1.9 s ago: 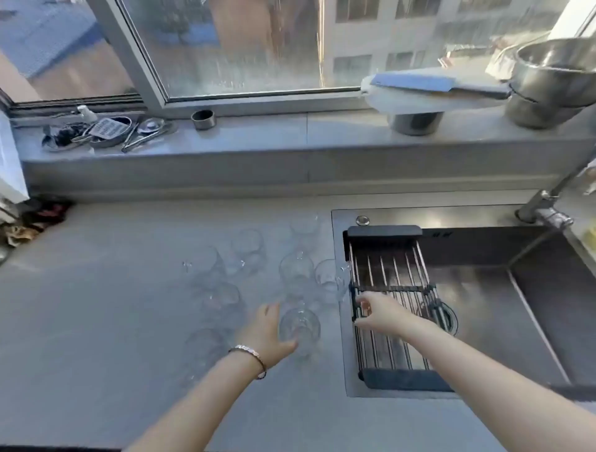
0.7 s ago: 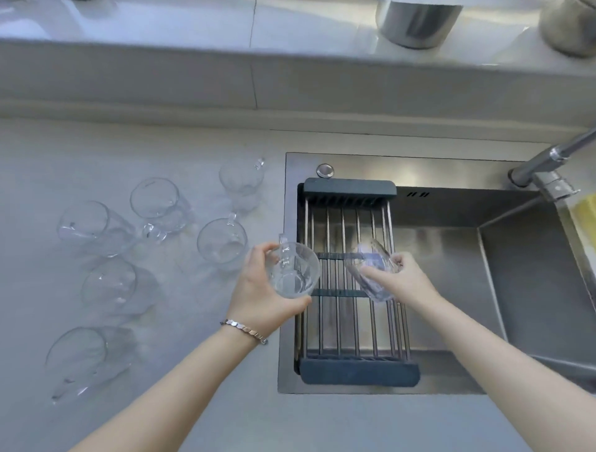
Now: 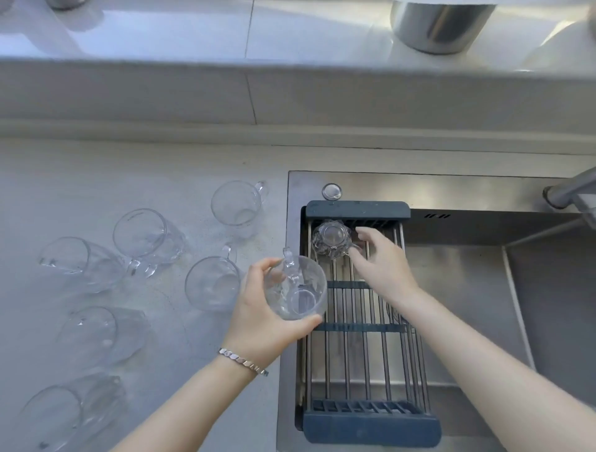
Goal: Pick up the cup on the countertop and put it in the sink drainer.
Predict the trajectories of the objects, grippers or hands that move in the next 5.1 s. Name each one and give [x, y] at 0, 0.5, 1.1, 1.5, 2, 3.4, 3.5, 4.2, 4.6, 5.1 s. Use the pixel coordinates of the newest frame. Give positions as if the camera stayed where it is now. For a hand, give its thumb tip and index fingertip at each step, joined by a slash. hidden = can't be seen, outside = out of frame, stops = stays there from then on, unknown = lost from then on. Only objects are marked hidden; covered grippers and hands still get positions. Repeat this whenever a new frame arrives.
small clear glass mug: [296, 287] [398, 287] [382, 252] [379, 241] stops
glass mug with frosted base: [237, 206] [237, 206] [237, 206] [237, 206] [242, 212] [331, 292] [333, 294] [340, 280] [338, 282] [334, 281]
glass mug with frosted base: [213, 284] [213, 284] [213, 284] [213, 284] [208, 283] [261, 317] [298, 322] [397, 303] [382, 298] [383, 299]
left hand: [329, 321]/[292, 263] [354, 295]/[338, 268] [319, 300]/[314, 274] [314, 301]/[320, 278] [221, 303]/[193, 254] [292, 354]/[254, 290] [312, 336]/[278, 287] [324, 298]/[350, 260] [314, 300]/[349, 266] [152, 341]/[122, 276]
right hand: [348, 248]/[352, 224] [388, 287]/[414, 260] [365, 248]/[402, 236] [381, 260]/[380, 232] [220, 249]/[261, 201] [326, 330]/[344, 276] [320, 379]/[333, 307] [384, 303]/[413, 296] [367, 293]/[397, 286] [239, 323]/[242, 286]

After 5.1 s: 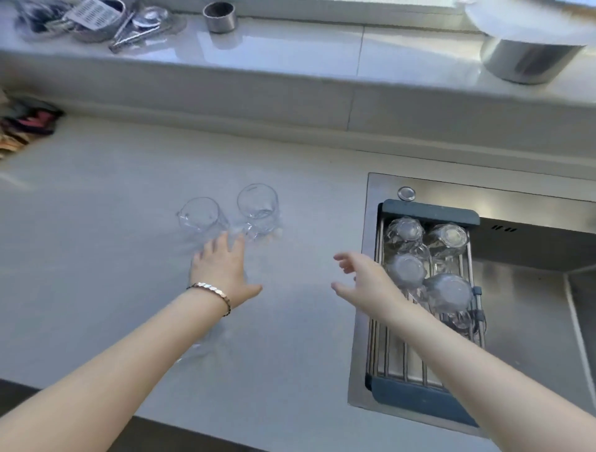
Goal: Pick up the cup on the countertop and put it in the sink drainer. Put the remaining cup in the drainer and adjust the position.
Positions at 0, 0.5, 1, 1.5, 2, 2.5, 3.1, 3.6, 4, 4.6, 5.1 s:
clear faceted glass mug: [259, 208] [260, 211] [426, 337] [416, 309] [434, 337] [425, 314] [417, 310] [418, 305] [412, 306] stops
glass mug with frosted base: [219, 275] [221, 274] [298, 288] [339, 328] [473, 361] [475, 355] [448, 351] [449, 324] stops
clear faceted glass mug: [203, 219] [203, 219] [203, 219] [203, 219] [203, 219] [203, 219] [203, 219] [203, 219] [203, 219] [203, 219] [218, 228]
large clear glass mug: [197, 345] [197, 345] [197, 345] [197, 345] [197, 345] [197, 345] [197, 345] [197, 345] [197, 345] [189, 305] [174, 285]
left hand: [261, 284]/[243, 232] [226, 293]/[222, 246] [303, 308]/[303, 254] [342, 346]/[343, 289] [461, 388]/[452, 319] [418, 328]/[436, 293] [410, 321]/[425, 288] [415, 320]/[425, 285] [368, 307]/[370, 289] [202, 324]/[182, 286] [182, 302]/[176, 259]
right hand: [332, 281]/[333, 255] [250, 235]/[271, 201] [412, 343]/[437, 315] [403, 306]/[428, 297] [498, 378]/[455, 327] [456, 360]/[476, 334] [433, 360]/[443, 328] [434, 332]/[458, 304] [419, 323]/[437, 289] [231, 277]/[251, 229] [205, 248]/[230, 216]

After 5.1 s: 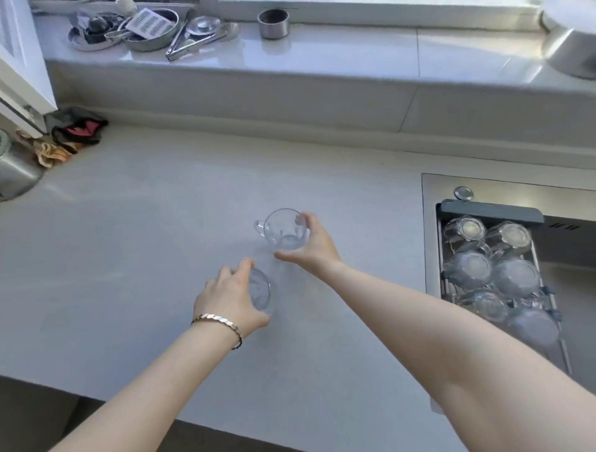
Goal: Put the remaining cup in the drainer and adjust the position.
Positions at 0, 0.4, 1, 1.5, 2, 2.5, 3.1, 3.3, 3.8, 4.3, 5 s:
clear faceted glass mug: [285, 231] [497, 347] [501, 364] [507, 362] [509, 360] [483, 354] [474, 355] [474, 355] [474, 355] [485, 357] [476, 355]
large clear glass mug: [255, 290] [354, 308] [436, 353] [478, 361] outside [569, 367] [577, 367] [578, 372] [561, 365] [530, 369] [532, 374]
left hand: [265, 306]/[253, 263] [359, 332]/[354, 275] [441, 376]/[436, 312] [507, 398]/[484, 322] [548, 388]/[538, 335] [478, 362]/[510, 342] [528, 304]/[538, 290] [508, 288]/[548, 272] [507, 300]/[531, 278] [497, 383]/[510, 348] [512, 315]/[511, 299]
right hand: [276, 251]/[295, 219] [494, 334]/[489, 311] [509, 335]/[506, 348] [515, 391]/[514, 338] outside [554, 352]/outside [570, 357]/[590, 340] [569, 355]/[588, 334] [550, 357]/[581, 343] [533, 375]/[561, 373] [563, 301]/[552, 295]

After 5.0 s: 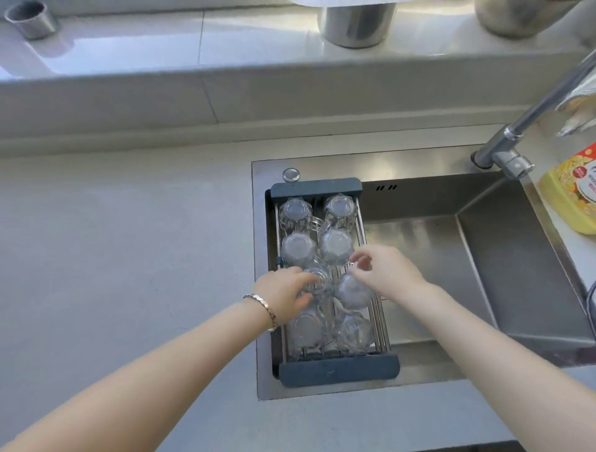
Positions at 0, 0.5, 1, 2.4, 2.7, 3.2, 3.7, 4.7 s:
small clear glass mug: [339, 211] [337, 208] [350, 202] [330, 210] stops
glass mug with frosted base: [336, 245] [336, 245] [336, 245] [336, 245] [336, 245] [336, 245] [336, 245] [341, 232]
left hand: [314, 288]/[321, 271] [294, 220]/[311, 199] [289, 222]/[298, 199] [303, 219]/[301, 193] [304, 220]/[301, 194] [303, 219]/[301, 192] [302, 219]/[300, 192] [291, 256]/[316, 233]
right hand: [350, 265]/[349, 260] [323, 221]/[332, 193] [341, 217]/[352, 190] [336, 201]/[344, 208] [344, 217]/[353, 215] [316, 222]/[338, 202] [321, 222]/[335, 192] [325, 244]/[341, 214]

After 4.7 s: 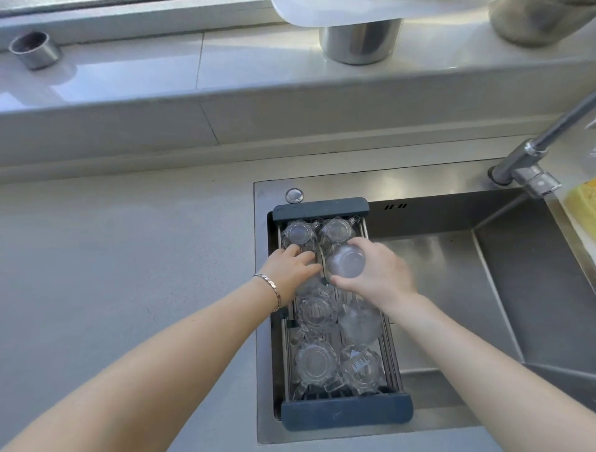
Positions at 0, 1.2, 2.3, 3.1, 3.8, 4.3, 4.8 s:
clear faceted glass mug: [317, 308] [317, 308] hidden [316, 311] [314, 315] [315, 311] [307, 317]
glass mug with frosted base: [360, 322] [360, 322] [361, 319] [358, 319] [354, 313] [350, 313] [349, 315]
clear faceted glass mug: [315, 360] [315, 360] [315, 360] [315, 360] [315, 360] [315, 360] [324, 373]
left hand: [294, 284]/[320, 259] [316, 281]/[301, 252] [309, 322]/[340, 315] [331, 313]/[304, 293] [319, 331]/[308, 294] [320, 329]/[311, 292] [304, 381]/[343, 369]
right hand: [329, 275]/[346, 240] [343, 291]/[348, 252] [358, 336]/[357, 291] [350, 338]/[357, 295] [347, 329]/[355, 292] [344, 333]/[350, 291] [351, 343]/[362, 299]

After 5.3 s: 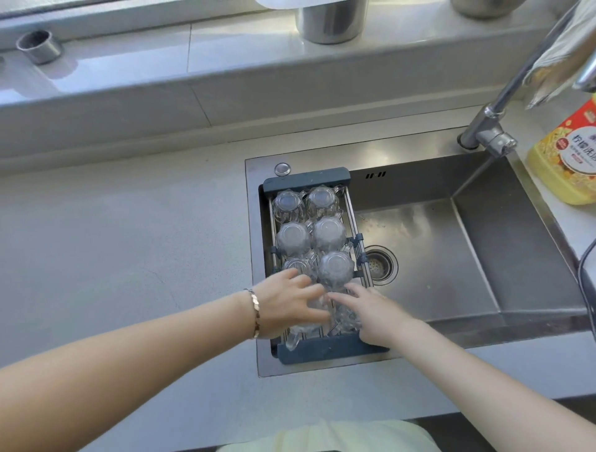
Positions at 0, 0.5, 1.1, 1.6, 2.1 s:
clear faceted glass mug: [308, 320] [295, 313] [304, 304] [303, 312] [302, 314]
large clear glass mug: [346, 314] [367, 307] [377, 313] [353, 310] [343, 308]
left hand: [283, 324]/[321, 317] [312, 321]/[288, 291] [322, 305]/[292, 293] [313, 327]/[300, 299] [314, 328]/[299, 298]
right hand: [365, 320]/[329, 294] [380, 327]/[353, 287] [374, 313]/[381, 286] [341, 297]/[368, 295] [329, 322]/[348, 296]

